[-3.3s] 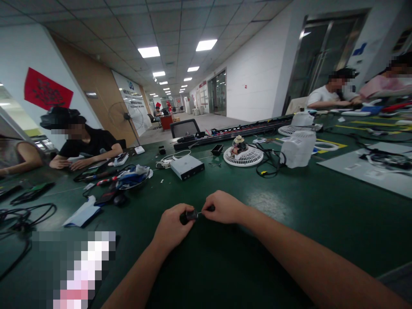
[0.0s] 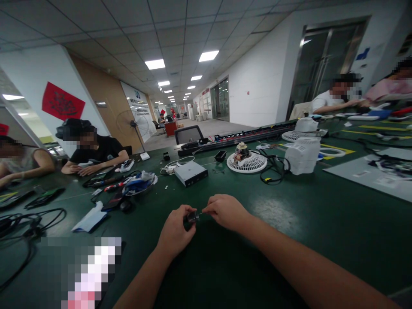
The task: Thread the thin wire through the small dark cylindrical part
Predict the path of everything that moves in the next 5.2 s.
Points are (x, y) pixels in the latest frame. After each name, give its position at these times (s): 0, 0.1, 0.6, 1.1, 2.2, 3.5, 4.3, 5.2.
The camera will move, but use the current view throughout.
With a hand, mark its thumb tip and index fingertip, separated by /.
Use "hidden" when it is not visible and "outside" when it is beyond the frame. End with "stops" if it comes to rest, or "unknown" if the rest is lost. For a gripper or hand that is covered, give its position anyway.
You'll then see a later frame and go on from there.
thin metal pick with dark handle: (206, 212) (205, 215) (206, 213) (212, 201) (207, 204) (206, 206) (206, 210) (206, 215)
small metal-rimmed end cap: (196, 217) (196, 218) (197, 218) (208, 204) (200, 205) (198, 219) stops
right hand: (209, 214)/(202, 215) (208, 217)/(201, 217) (208, 215)/(202, 214) (213, 203)/(214, 203) (205, 209)/(198, 209) (200, 219)/(203, 216) (199, 220)/(199, 217) (207, 218)/(202, 218)

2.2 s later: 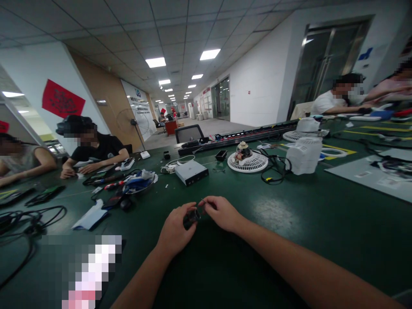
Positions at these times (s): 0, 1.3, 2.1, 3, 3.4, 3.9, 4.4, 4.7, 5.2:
thin metal pick with dark handle: (207, 203) (206, 204) (206, 209) (206, 214) (207, 213) (204, 217) (206, 207) (204, 211) (204, 204)
small metal-rimmed end cap: (200, 204) (198, 218) (197, 217) (195, 218) (203, 224) (200, 220) (196, 216) (198, 221) (197, 215)
left hand: (192, 224)/(196, 205) (195, 225)/(198, 208) (195, 223)/(197, 206) (191, 222)/(193, 215) (191, 222)/(194, 215) (188, 219)/(190, 213) (197, 224)/(198, 212) (197, 228)/(201, 216) (196, 223)/(197, 212)
right hand: (205, 208)/(198, 208) (200, 218)/(203, 215) (199, 219)/(199, 216) (207, 217)/(202, 217) (208, 216)/(205, 217) (202, 226)/(204, 219) (200, 217)/(198, 214) (198, 223)/(198, 215) (200, 211)/(200, 204)

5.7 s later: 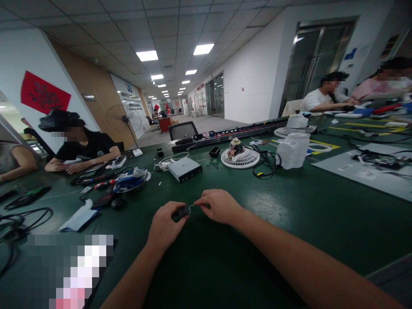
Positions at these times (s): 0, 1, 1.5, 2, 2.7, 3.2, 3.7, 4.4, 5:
thin metal pick with dark handle: (200, 204) (203, 210) (198, 214) (202, 204) (199, 204) (201, 199) (203, 201) (199, 205) (200, 208)
small metal-rimmed end cap: (189, 209) (196, 218) (194, 213) (193, 208) (193, 209) (191, 213) (194, 216) (185, 209) (187, 213)
left hand: (186, 216)/(186, 207) (187, 220)/(191, 211) (181, 214)/(181, 206) (184, 215)/(184, 208) (186, 218)/(187, 209) (190, 220)/(191, 209) (192, 221)/(195, 210) (183, 215)/(182, 207) (184, 218)/(187, 211)
right hand: (202, 207)/(194, 206) (202, 215)/(197, 216) (195, 222)/(197, 217) (203, 207)/(203, 204) (196, 213)/(194, 208) (193, 213)/(193, 209) (194, 219)/(195, 210) (201, 206)/(194, 207) (202, 210)/(196, 211)

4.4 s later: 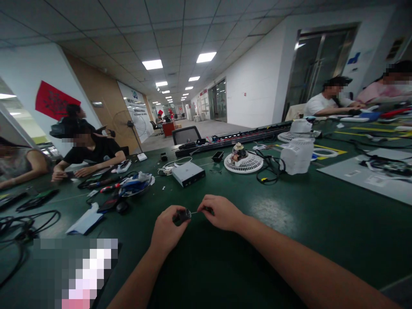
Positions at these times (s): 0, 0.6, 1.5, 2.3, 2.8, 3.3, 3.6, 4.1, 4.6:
thin metal pick with dark handle: (202, 210) (203, 213) (203, 216) (204, 216) (203, 213) (208, 203) (201, 207) (204, 208) (204, 205)
small metal-rimmed end cap: (189, 214) (191, 219) (192, 220) (193, 221) (193, 218) (198, 211) (196, 213) (194, 216) (195, 218)
left hand: (186, 220)/(185, 212) (187, 223)/(190, 216) (187, 225)/(190, 218) (188, 226)/(191, 219) (188, 224)/(191, 217) (188, 223)/(191, 216) (186, 221)/(187, 214) (193, 224)/(192, 214) (193, 224)/(192, 219)
right hand: (205, 211)/(198, 212) (205, 215)/(200, 217) (205, 217)/(199, 219) (207, 217)/(201, 220) (205, 215)/(199, 217) (207, 208)/(209, 208) (198, 210)/(200, 207) (195, 218)/(194, 214) (194, 218)/(197, 214)

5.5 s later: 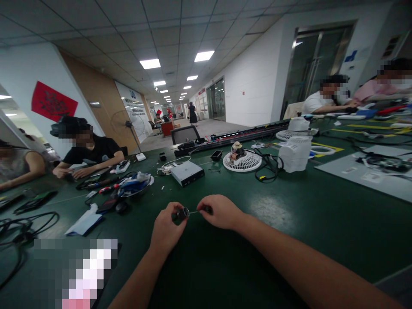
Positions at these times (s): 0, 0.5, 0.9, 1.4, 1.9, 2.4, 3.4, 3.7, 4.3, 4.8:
small dark cylindrical part: (180, 214) (185, 220) (184, 220) (186, 221) (181, 218) (185, 220) (185, 221) (186, 223) (184, 214) (185, 218)
small metal-rimmed end cap: (186, 212) (192, 217) (192, 217) (201, 223) (200, 213) (200, 204) (194, 216) (194, 220) (189, 213) (191, 217)
left hand: (185, 217)/(183, 210) (188, 222)/(191, 214) (187, 221)/(193, 213) (189, 224)/(196, 215) (184, 219)/(187, 209) (189, 223)/(191, 207) (192, 224)/(193, 214) (192, 225)/(193, 220) (186, 218)/(182, 219) (186, 221)/(183, 221)
right hand: (202, 212)/(197, 212) (203, 214)/(198, 214) (204, 214)/(199, 215) (204, 215)/(200, 216) (201, 235)/(203, 220) (201, 208)/(198, 209) (196, 217)/(195, 216) (196, 219)/(198, 215) (202, 208)/(199, 207) (203, 213)/(198, 213)

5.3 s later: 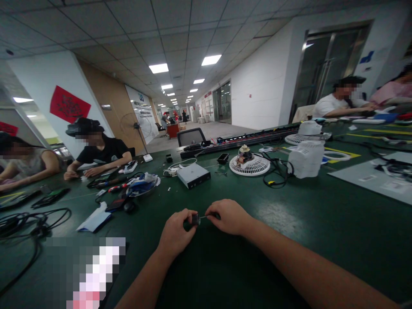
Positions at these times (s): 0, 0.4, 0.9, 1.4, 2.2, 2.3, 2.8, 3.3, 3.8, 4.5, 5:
thin metal pick with dark handle: (210, 215) (209, 218) (210, 216) (210, 217) (209, 216) (209, 215) (208, 204) (208, 204) (205, 212) (203, 213) (207, 204)
small metal-rimmed end cap: (198, 221) (198, 220) (197, 219) (197, 218) (202, 220) (203, 218) (203, 220) (203, 212) (200, 220) (199, 222) (194, 216)
left hand: (192, 225)/(191, 225) (191, 226)/(190, 225) (192, 224)/(190, 223) (194, 225)/(195, 207) (195, 226)/(198, 207) (195, 227)/(198, 207) (189, 221)/(190, 205) (194, 222)/(195, 211) (199, 226)/(202, 215) (201, 228)/(200, 221) (193, 220)/(192, 213)
right hand: (210, 218)/(206, 218) (209, 221)/(204, 221) (211, 218)/(206, 219) (211, 220)/(206, 220) (210, 217)/(205, 218) (210, 215)/(205, 216) (204, 209)/(208, 208) (204, 213)/(202, 212) (202, 220)/(202, 217) (199, 223)/(201, 218) (210, 207)/(207, 204)

